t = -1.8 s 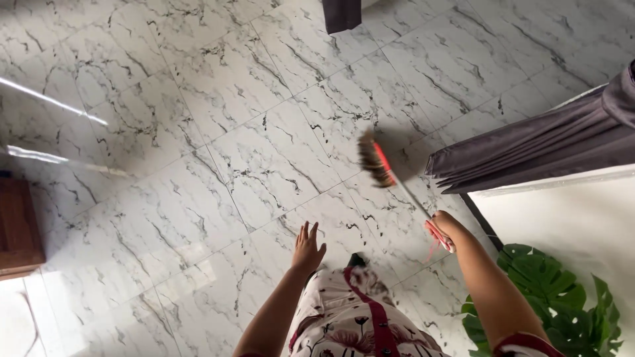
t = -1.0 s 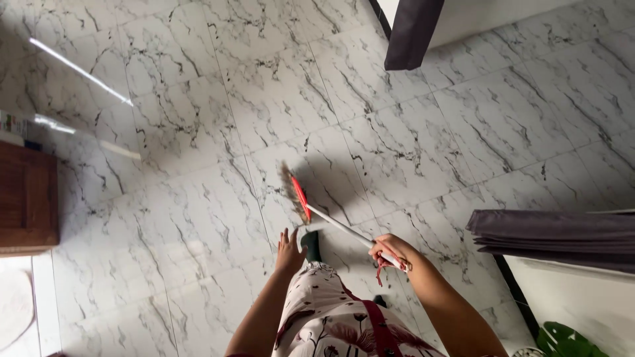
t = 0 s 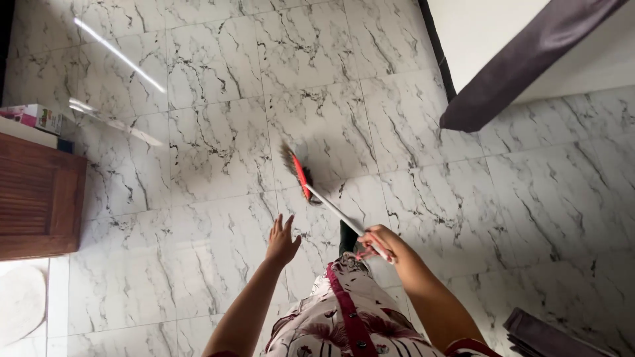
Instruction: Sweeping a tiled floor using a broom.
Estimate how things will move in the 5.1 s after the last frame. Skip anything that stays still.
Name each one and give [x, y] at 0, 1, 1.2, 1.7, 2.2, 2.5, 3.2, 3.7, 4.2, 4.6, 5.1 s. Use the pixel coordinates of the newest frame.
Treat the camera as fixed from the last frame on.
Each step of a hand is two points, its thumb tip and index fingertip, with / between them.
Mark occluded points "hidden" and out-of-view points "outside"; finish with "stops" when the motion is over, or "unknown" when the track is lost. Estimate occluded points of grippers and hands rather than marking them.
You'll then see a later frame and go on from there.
broom with red head and gray handle: [329, 205] [288, 99] [284, 95] [316, 59] [288, 34] [343, 5] outside outside [330, 6] [333, 9] outside
left hand: [302, 235]/[292, 212] [269, 116]/[263, 97] [256, 102]/[253, 82] [247, 88]/[245, 73] [261, 47]/[257, 34] [292, 13]/[288, 0] outside outside outside outside outside
right hand: [359, 239]/[361, 240] [312, 120]/[315, 126] [308, 117]/[311, 123] [315, 81]/[317, 86] [308, 51]/[310, 54] [348, 27]/[352, 28] [348, 6]/[347, 11] outside/[331, 3] [319, 27]/[317, 34] [310, 26]/[309, 30] outside

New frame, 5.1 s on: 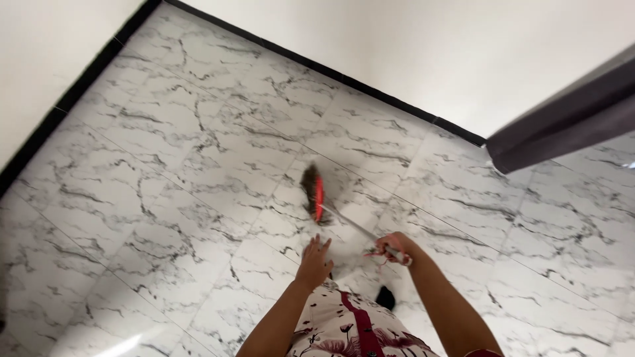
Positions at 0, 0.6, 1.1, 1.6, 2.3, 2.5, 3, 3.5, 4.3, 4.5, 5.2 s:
broom with red head and gray handle: [344, 219] [280, 174] [319, 126] [313, 97] [346, 92] [302, 71] [279, 57] [325, 75] [336, 120] [358, 126] [289, 96]
left hand: [334, 261]/[330, 238] [270, 228]/[261, 212] [274, 140]/[263, 130] [284, 111]/[271, 97] [281, 99]/[274, 83] [256, 82]/[249, 69] [225, 43]/[225, 35] [251, 33]/[259, 22] [264, 99]/[272, 86] [274, 117]/[282, 104] [261, 96]/[269, 82]
right hand: [377, 238]/[380, 246] [296, 206]/[299, 212] [342, 144]/[346, 151] [327, 118]/[330, 122] [343, 116]/[350, 117] [310, 91]/[318, 95] [291, 76]/[292, 82] [304, 99]/[311, 102] [337, 146]/[338, 155] [338, 152]/[344, 156] [292, 121]/[298, 128]

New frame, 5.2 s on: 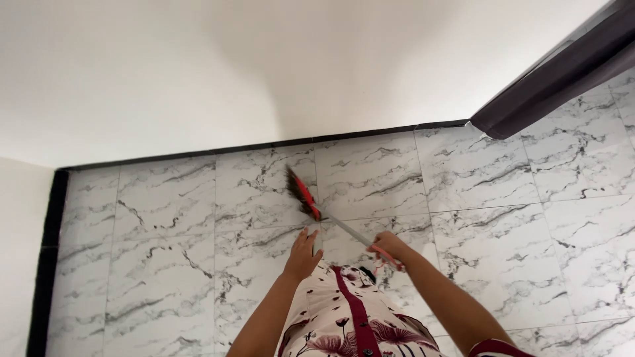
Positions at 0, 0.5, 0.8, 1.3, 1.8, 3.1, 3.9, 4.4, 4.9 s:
broom with red head and gray handle: [339, 224] [369, 180] [331, 184] [346, 191] [434, 178] [391, 247] [529, 248] [544, 290] [564, 255]
left hand: [323, 250]/[318, 228] [299, 205]/[297, 186] [285, 218]/[285, 199] [304, 221]/[304, 204] [364, 234]/[360, 217] [364, 299]/[363, 280] [480, 302]/[470, 275] [508, 295]/[496, 265] [493, 296]/[476, 265]
right hand: [366, 250]/[373, 251] [363, 217]/[376, 214] [335, 223]/[346, 220] [361, 223]/[369, 225] [417, 214]/[419, 218] [412, 275]/[417, 280] [531, 284]/[539, 292] [585, 329]/[582, 332] [559, 294]/[562, 296]

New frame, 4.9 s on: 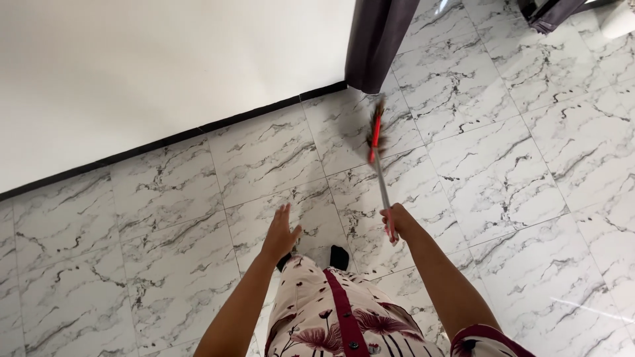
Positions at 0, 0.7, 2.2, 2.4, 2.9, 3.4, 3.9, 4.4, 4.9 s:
broom with red head and gray handle: [381, 178] [344, 156] [291, 119] [287, 131] [359, 98] [350, 139] [373, 116] [363, 170] [366, 175]
left hand: [302, 226]/[289, 203] [268, 191]/[262, 175] [247, 153]/[246, 139] [250, 144]/[249, 129] [290, 159]/[285, 137] [339, 159]/[331, 137] [340, 171]/[334, 155] [334, 199]/[331, 184] [322, 232]/[310, 212]
right hand: [380, 213]/[386, 215] [350, 189]/[354, 191] [305, 138]/[310, 140] [310, 150]/[312, 155] [361, 115]/[362, 123] [382, 158]/[385, 162] [382, 149]/[385, 153] [399, 187]/[402, 191] [382, 211]/[390, 210]

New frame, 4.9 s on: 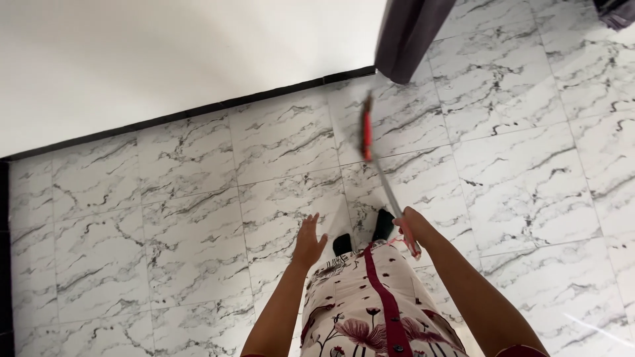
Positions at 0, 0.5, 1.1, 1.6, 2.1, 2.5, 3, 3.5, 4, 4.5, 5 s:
broom with red head and gray handle: [383, 180] [437, 197] [476, 161] [514, 172] [512, 102] [473, 98] [493, 54] [491, 105] [516, 77] [520, 116] [505, 83]
left hand: [328, 235]/[318, 213] [391, 204]/[383, 182] [450, 200]/[441, 178] [478, 182]/[469, 161] [469, 135]/[459, 116] [463, 111]/[453, 94] [456, 123]/[443, 109] [501, 129]/[482, 117] [519, 148]/[498, 136] [519, 137]/[499, 125] [492, 142]/[475, 129]
right hand: [394, 221]/[403, 221] [480, 223]/[483, 228] [512, 208]/[516, 199] [550, 206]/[555, 202] [552, 135]/[556, 134] [510, 112]/[513, 117] [511, 93]/[503, 96] [540, 110]/[532, 113] [541, 112]/[533, 111] [575, 120]/[565, 122] [528, 120]/[531, 116]

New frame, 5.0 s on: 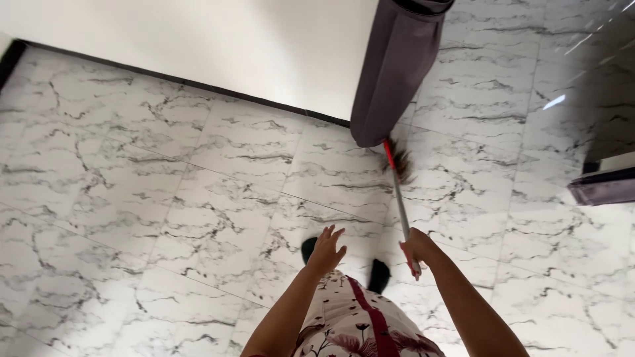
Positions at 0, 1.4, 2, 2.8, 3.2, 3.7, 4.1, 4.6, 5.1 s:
broom with red head and gray handle: [400, 201] [433, 214] [473, 159] [520, 216] [489, 106] [577, 141] [585, 92] [588, 84] [608, 74]
left hand: [345, 247]/[343, 228] [367, 207]/[369, 190] [472, 197]/[470, 205] [501, 205]/[496, 206] [475, 128]/[467, 134] [543, 134]/[537, 143] [560, 87]/[566, 97] [569, 101]/[558, 109] [587, 75]/[582, 82]
right hand: [399, 245]/[406, 243] [465, 241]/[464, 243] [485, 213]/[484, 213] [547, 235]/[565, 238] [549, 180]/[567, 180] [585, 186]/[605, 189] [613, 165]/[631, 166] outside outside

